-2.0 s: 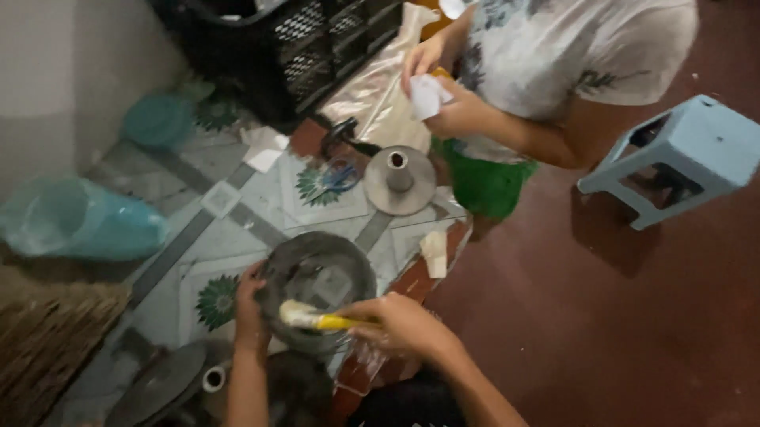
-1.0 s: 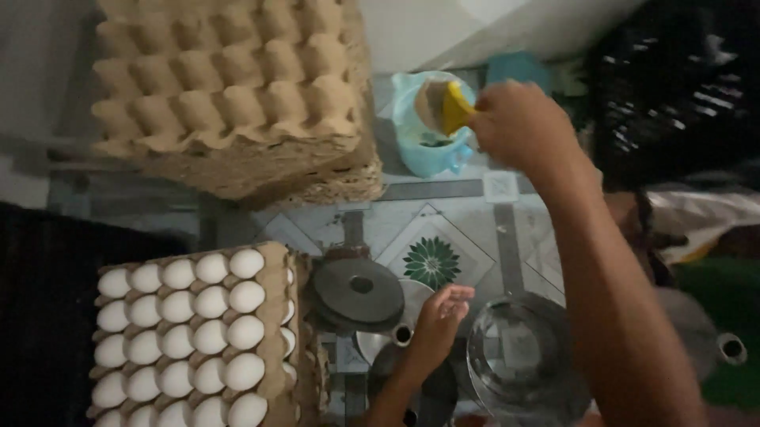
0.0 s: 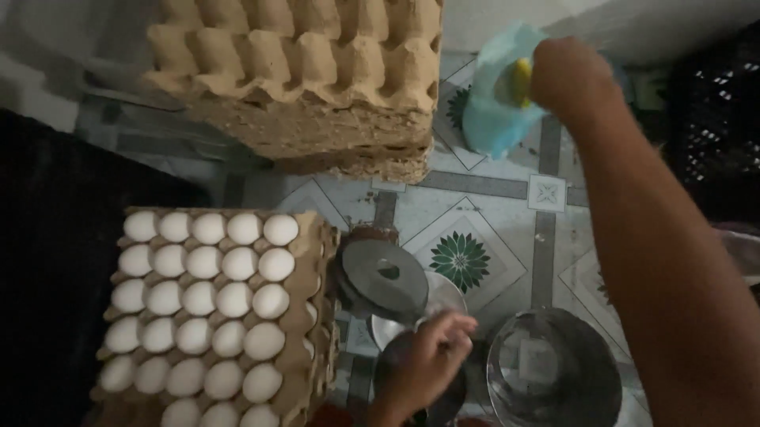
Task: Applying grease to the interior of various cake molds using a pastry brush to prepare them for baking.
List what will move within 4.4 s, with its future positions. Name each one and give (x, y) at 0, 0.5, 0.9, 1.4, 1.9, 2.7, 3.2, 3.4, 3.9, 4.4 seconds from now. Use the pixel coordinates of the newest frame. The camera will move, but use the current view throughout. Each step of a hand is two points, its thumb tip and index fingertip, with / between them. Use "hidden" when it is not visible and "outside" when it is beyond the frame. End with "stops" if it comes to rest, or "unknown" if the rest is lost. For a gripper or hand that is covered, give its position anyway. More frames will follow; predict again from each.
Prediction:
yellow-handled pastry brush: (521, 81) (571, 294) (500, 388) outside (597, 422) outside outside outside outside outside
gray metal tube pan insert: (385, 279) (385, 277) (403, 262) (529, 406) (564, 414) (542, 392) (522, 383) stops
left hand: (468, 335)/(475, 325) (405, 304)/(399, 287) (398, 277)/(436, 246) (521, 383)/(497, 352) (583, 390)/(573, 362) (555, 377)/(555, 329) (561, 411)/(553, 386) outside outside outside
right hand: (541, 89)/(549, 85) (588, 342)/(565, 330) (507, 426)/(495, 402) outside outside outside outside outside outside outside

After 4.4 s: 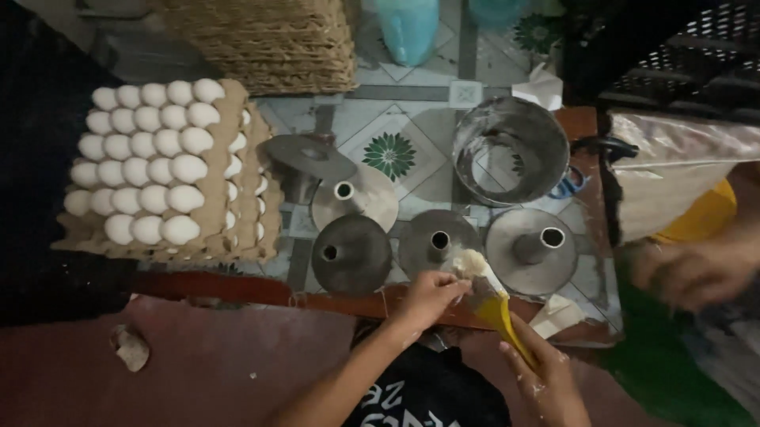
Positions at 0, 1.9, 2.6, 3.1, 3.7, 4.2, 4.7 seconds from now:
yellow-handled pastry brush: (492, 307) (545, 274) (475, 276) (458, 280) (485, 280) (457, 269) (467, 275)
gray metal tube pan insert: (438, 247) (438, 247) (434, 250) (438, 249) (441, 234) (434, 230) (435, 227)
left hand: (469, 280)/(471, 298) (398, 295)/(405, 277) (445, 222)/(451, 187) (448, 210)/(437, 190) (431, 216)/(430, 196) (443, 230)/(437, 238) (442, 222)/(435, 232)
right hand: (503, 345)/(506, 314) (555, 305)/(560, 294) (493, 298)/(478, 281) (469, 306)/(459, 291) (489, 308)/(483, 291) (479, 308)/(477, 289) (487, 309)/(481, 297)

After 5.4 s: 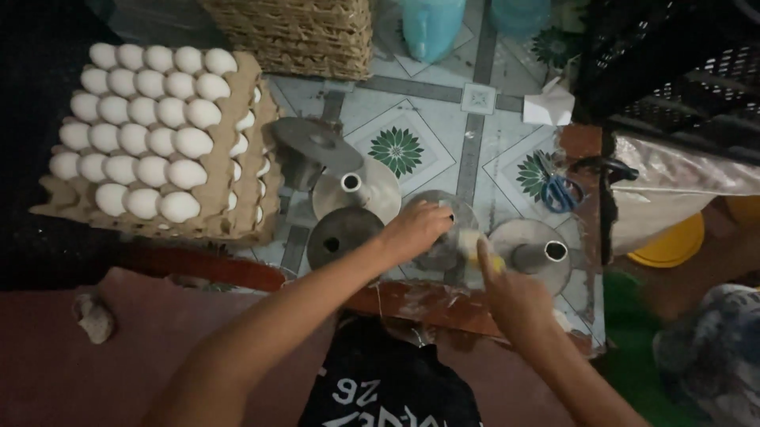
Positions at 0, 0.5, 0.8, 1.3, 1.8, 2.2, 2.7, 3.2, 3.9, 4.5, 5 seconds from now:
yellow-handled pastry brush: (484, 256) (493, 292) (495, 278) (453, 295) (451, 290) (396, 301) (443, 298) (450, 294) (441, 323) (454, 291) (483, 315)
gray metal tube pan insert: (439, 229) (447, 250) (432, 251) (431, 250) (429, 248) (427, 250) (453, 268) (450, 256) (440, 260) (434, 255) (444, 246)
left hand: (431, 223)/(435, 240) (457, 245)/(442, 256) (453, 249)/(445, 243) (447, 229)/(462, 213) (444, 233)/(466, 206) (440, 234)/(471, 222) (470, 253)/(491, 239) (476, 247)/(494, 234) (453, 249)/(476, 233) (435, 236)/(447, 218) (445, 245)/(448, 232)
right hand: (502, 295)/(479, 254) (507, 334)/(506, 301) (497, 314)/(504, 280) (469, 328)/(468, 311) (449, 310)/(464, 307) (421, 327)/(411, 301) (455, 317)/(452, 315) (452, 319)/(450, 316) (461, 343)/(459, 336) (455, 308)/(439, 301) (487, 334)/(475, 326)

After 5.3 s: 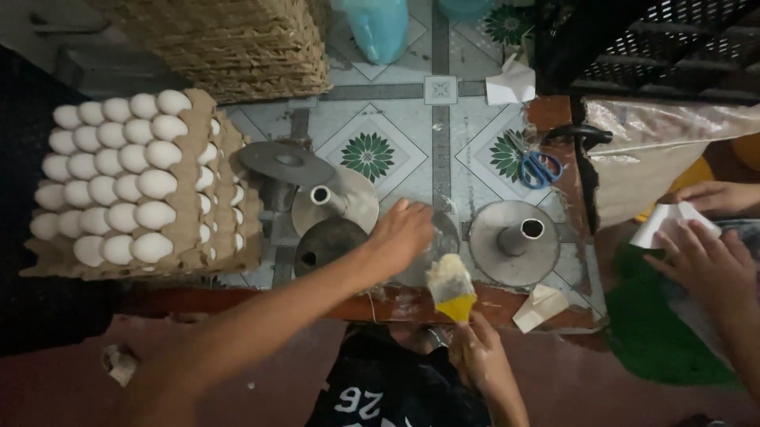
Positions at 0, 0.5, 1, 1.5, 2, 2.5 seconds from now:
yellow-handled pastry brush: (455, 302) (427, 286) (479, 302) (469, 318) (450, 284) (463, 262)
gray metal tube pan insert: (419, 246) (413, 248) (413, 246) (409, 250) (433, 248) (427, 227)
left hand: (425, 235)/(425, 235) (422, 198)/(431, 202) (415, 232)/(418, 224) (384, 253)/(388, 254) (456, 219)/(465, 213) (443, 203)/(446, 206)
right hand: (461, 314)/(450, 318) (426, 296)/(417, 297) (483, 319)/(475, 308) (477, 338)/(466, 330) (456, 303)/(447, 299) (450, 298)/(454, 277)

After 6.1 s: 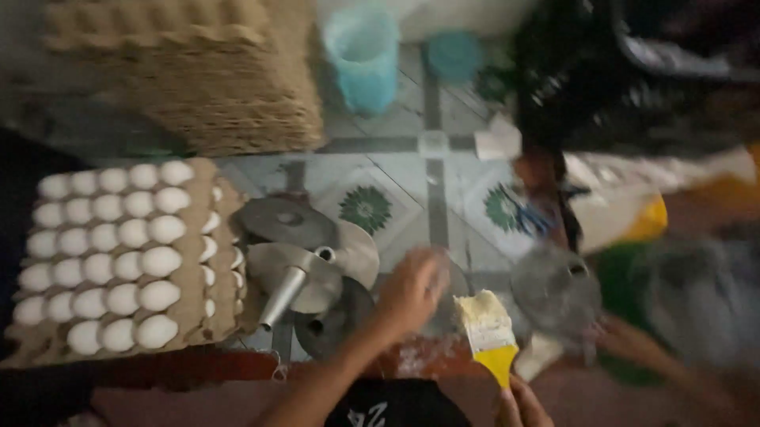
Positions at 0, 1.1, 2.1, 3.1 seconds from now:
yellow-handled pastry brush: (494, 352) (426, 339) (462, 331) (455, 327)
gray metal tube pan insert: (425, 293) (436, 294) (440, 290) (433, 288)
left hand: (444, 280)/(446, 260) (442, 304)/(443, 299) (447, 304)/(447, 277) (447, 303)/(448, 300)
right hand: (504, 388)/(494, 378) (413, 367)/(410, 363) (448, 373)/(467, 337) (447, 356)/(459, 332)

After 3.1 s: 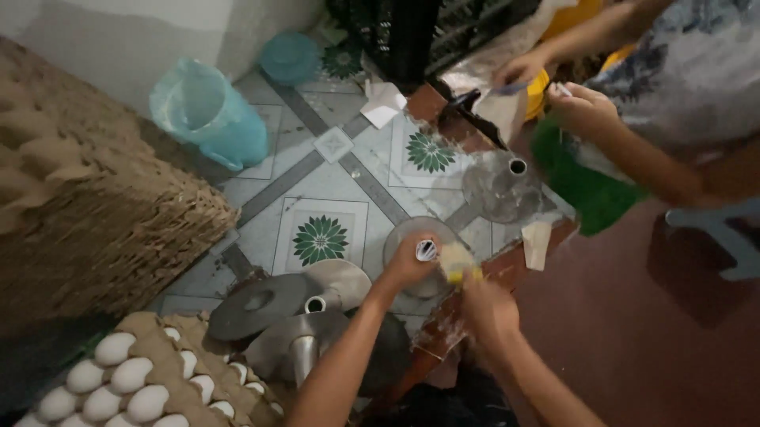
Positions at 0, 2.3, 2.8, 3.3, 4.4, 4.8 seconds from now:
yellow-handled pastry brush: (462, 272) (221, 80) (518, 249) (474, 292) (438, 335) (475, 259)
gray metal tube pan insert: (422, 256) hidden (411, 255) (433, 277) stops
right hand: (473, 299)/(468, 273) (220, 51)/(236, 59) (542, 266)/(536, 271) (476, 315)/(484, 311) (459, 352)/(460, 351) (489, 282)/(491, 285)

